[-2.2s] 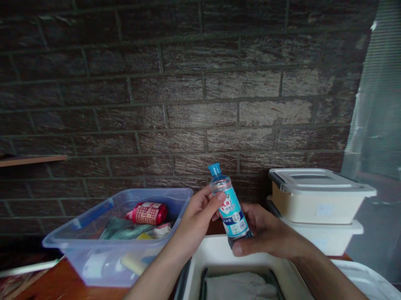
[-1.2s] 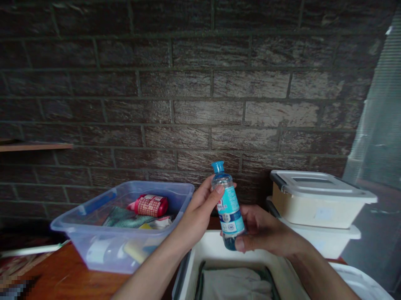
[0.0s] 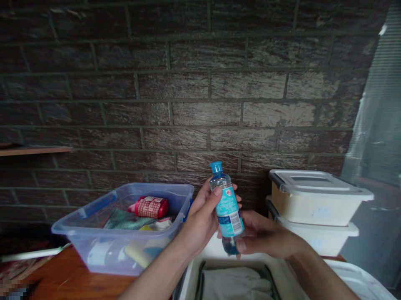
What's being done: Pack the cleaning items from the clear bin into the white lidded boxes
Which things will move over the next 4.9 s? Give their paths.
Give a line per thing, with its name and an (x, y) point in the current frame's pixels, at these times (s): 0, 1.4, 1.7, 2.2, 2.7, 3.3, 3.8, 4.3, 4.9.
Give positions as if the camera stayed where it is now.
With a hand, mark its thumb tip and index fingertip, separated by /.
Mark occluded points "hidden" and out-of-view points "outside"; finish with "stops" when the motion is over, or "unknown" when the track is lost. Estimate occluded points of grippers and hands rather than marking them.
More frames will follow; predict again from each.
clear detergent bottle with blue cap and label: (226, 208) (225, 207) (225, 210) (224, 210) (222, 211) (222, 209) (222, 201) (223, 201) (226, 201)
left hand: (222, 187)/(226, 182) (222, 185)/(224, 179) (221, 186)/(225, 180) (225, 189)/(222, 175) (226, 190)/(222, 174) (228, 189)/(220, 174) (225, 191)/(221, 174) (228, 193)/(221, 175) (223, 192)/(229, 182)
right hand: (238, 252)/(224, 237) (232, 251)/(221, 228) (236, 252)/(221, 231) (237, 252)/(221, 232) (236, 257)/(221, 234) (233, 251)/(222, 232) (231, 244)/(222, 220) (228, 244)/(225, 213) (237, 237)/(224, 213)

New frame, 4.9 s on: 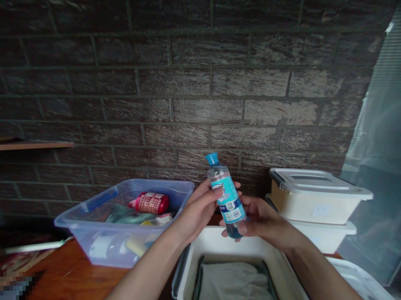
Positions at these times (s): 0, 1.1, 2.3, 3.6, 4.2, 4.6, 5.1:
clear detergent bottle with blue cap and label: (226, 197) (234, 198) (225, 197) (248, 226) (248, 228) (247, 228) (236, 209)
left hand: (224, 189)/(230, 179) (237, 198)/(239, 199) (226, 192)/(221, 170) (255, 240)/(258, 213) (250, 241)/(257, 213) (251, 242)/(259, 214) (241, 206)/(237, 181)
right hand: (238, 233)/(224, 209) (242, 232)/(225, 222) (227, 231)/(232, 207) (245, 227)/(242, 217) (246, 224)/(247, 219) (246, 225)/(245, 219) (238, 247)/(235, 232)

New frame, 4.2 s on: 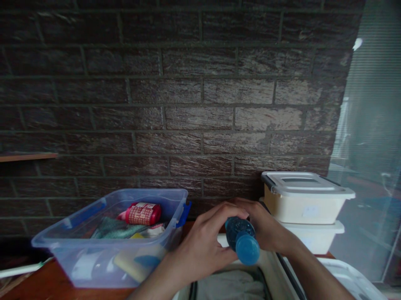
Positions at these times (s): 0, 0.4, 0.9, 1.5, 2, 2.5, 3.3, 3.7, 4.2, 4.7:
clear detergent bottle with blue cap and label: (240, 235) (239, 235) (228, 216) (228, 217) (227, 213) (226, 211) (234, 238) (234, 259) (234, 272) (234, 273)
left hand: (242, 248)/(247, 220) (243, 249)/(249, 221) (232, 213)/(228, 187) (222, 198)/(225, 188) (217, 189)/(223, 197) (220, 194)/(216, 194) (240, 238)/(242, 225) (226, 280)/(232, 253) unknown
right hand: (239, 231)/(239, 225) (239, 232)/(237, 226) (231, 256)/(228, 240) (239, 257)/(220, 234) (237, 207)/(222, 234) (230, 229)/(227, 234) (251, 248)/(241, 214) (255, 276)/(244, 252) (248, 289)/(242, 266) unknown

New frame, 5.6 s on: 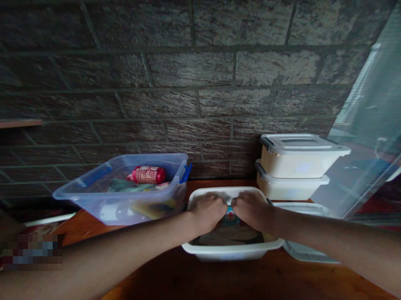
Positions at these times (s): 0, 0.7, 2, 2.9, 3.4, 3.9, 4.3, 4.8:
left hand: (215, 213)/(218, 212) (216, 210)/(219, 214) (215, 215)/(215, 208) (214, 214)/(215, 209) (217, 215)/(214, 207) (203, 183)/(207, 183) (145, 188)/(151, 185) (162, 196)/(163, 196)
right hand: (243, 214)/(241, 212) (242, 209)/(243, 213) (239, 213)/(241, 207) (240, 212)/(240, 206) (236, 212)/(238, 202) (212, 181)/(215, 187) (157, 176)/(159, 178) (155, 193)/(164, 187)

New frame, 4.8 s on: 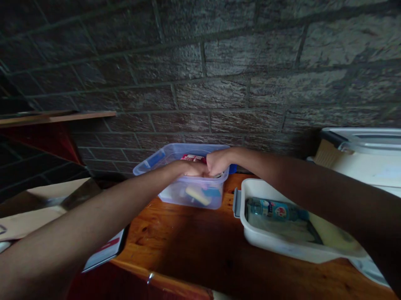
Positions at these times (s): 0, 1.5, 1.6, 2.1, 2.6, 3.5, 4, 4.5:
yellow sponge with green scouring side: hidden (318, 152) (321, 152) (322, 154) (311, 152) (320, 157) (322, 158) (325, 157)
left hand: (210, 182)/(210, 182) (311, 167)/(311, 137) (311, 166)/(315, 141) (309, 170)/(308, 139) (308, 156)/(295, 143) (320, 170)/(311, 150) (313, 164)/(310, 147) (310, 164)/(310, 146)
right hand: (209, 178)/(215, 173) (327, 167)/(327, 140) (328, 168)/(331, 140) (333, 158)/(322, 138) (330, 162)/(316, 136) (330, 167)/(319, 152) (340, 161)/(318, 150) (343, 161)/(321, 148)

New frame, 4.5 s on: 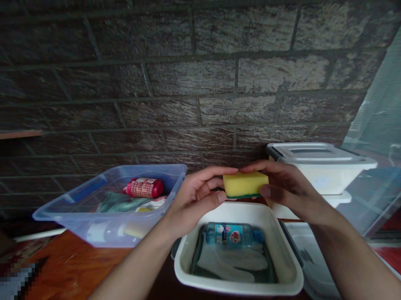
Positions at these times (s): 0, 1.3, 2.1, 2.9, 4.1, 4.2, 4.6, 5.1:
yellow sponge with green scouring side: (245, 185) (241, 182) (246, 186) (243, 185) (240, 188) (240, 187) (239, 185) (236, 184)
left hand: (228, 195)/(235, 172) (225, 180)/(234, 170) (238, 193)/(243, 176) (233, 182)/(243, 174) (235, 188)/(240, 181) (234, 186)/(238, 180) (234, 183)/(237, 179) (232, 181)/(236, 177)
right hand: (258, 189)/(244, 174) (261, 184)/(247, 170) (250, 199)/(238, 174) (257, 184)/(241, 171) (257, 187)/(242, 171) (259, 185)/(244, 172) (256, 190)/(244, 172) (260, 175)/(252, 173)

